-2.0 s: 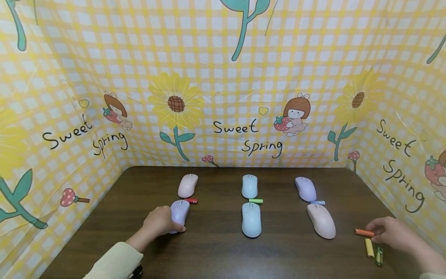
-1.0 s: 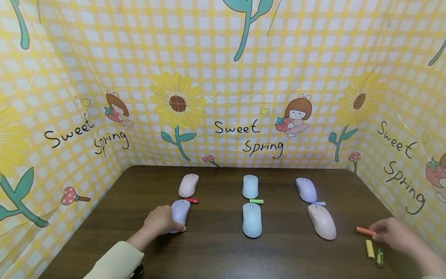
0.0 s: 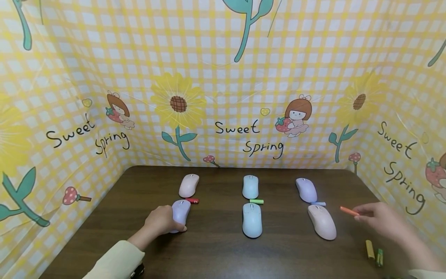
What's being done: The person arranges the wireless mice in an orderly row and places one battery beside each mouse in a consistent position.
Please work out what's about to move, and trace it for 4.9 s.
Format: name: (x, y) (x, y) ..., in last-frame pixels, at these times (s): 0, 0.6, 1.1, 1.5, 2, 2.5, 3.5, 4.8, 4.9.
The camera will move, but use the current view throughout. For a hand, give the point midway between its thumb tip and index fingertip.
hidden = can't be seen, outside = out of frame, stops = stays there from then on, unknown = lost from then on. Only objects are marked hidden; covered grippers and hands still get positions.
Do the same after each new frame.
orange battery: (349, 212) (325, 207) (302, 209) (282, 213) (257, 220) (233, 230) (193, 237) (178, 243) (177, 244)
right hand: (344, 213) (321, 210) (297, 212) (277, 215) (254, 221) (230, 231) (192, 238) (179, 245) (179, 245)

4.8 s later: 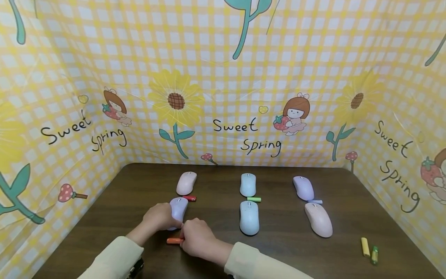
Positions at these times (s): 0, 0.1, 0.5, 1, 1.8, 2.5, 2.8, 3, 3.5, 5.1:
right hand: (176, 242) (176, 243) (177, 245) (178, 245) (176, 246) (180, 244) (190, 237) (196, 233) (213, 224) (254, 216)

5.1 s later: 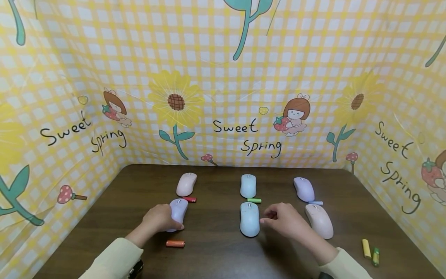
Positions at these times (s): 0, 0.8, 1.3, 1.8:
right hand: (254, 217) (275, 217) (288, 217) (306, 218)

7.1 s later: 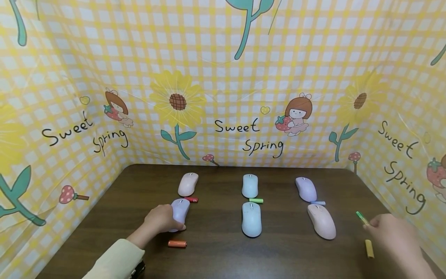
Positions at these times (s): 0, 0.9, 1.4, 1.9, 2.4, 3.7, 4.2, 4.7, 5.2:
green and gold battery: (362, 219) (320, 212) (297, 220) (277, 230) (262, 238) (255, 241) stops
right hand: (358, 230) (316, 218) (293, 224) (275, 232) (260, 240) (253, 243) stops

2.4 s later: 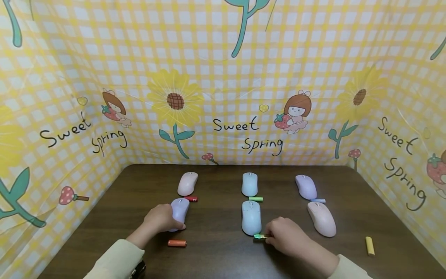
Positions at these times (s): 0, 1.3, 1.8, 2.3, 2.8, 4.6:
right hand: (259, 239) (252, 242) (252, 242) (253, 242) (254, 242) (325, 223)

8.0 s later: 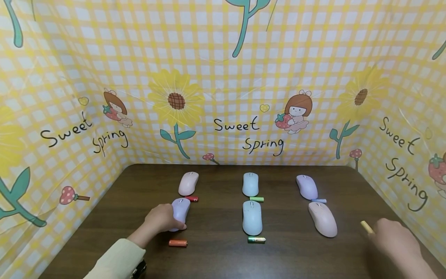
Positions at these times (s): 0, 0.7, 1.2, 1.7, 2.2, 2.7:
yellow battery: (367, 228) (355, 217) (343, 222) (335, 231) (334, 239) (332, 242)
right hand: (364, 235) (349, 221) (336, 225) (329, 235) (328, 239) (327, 243)

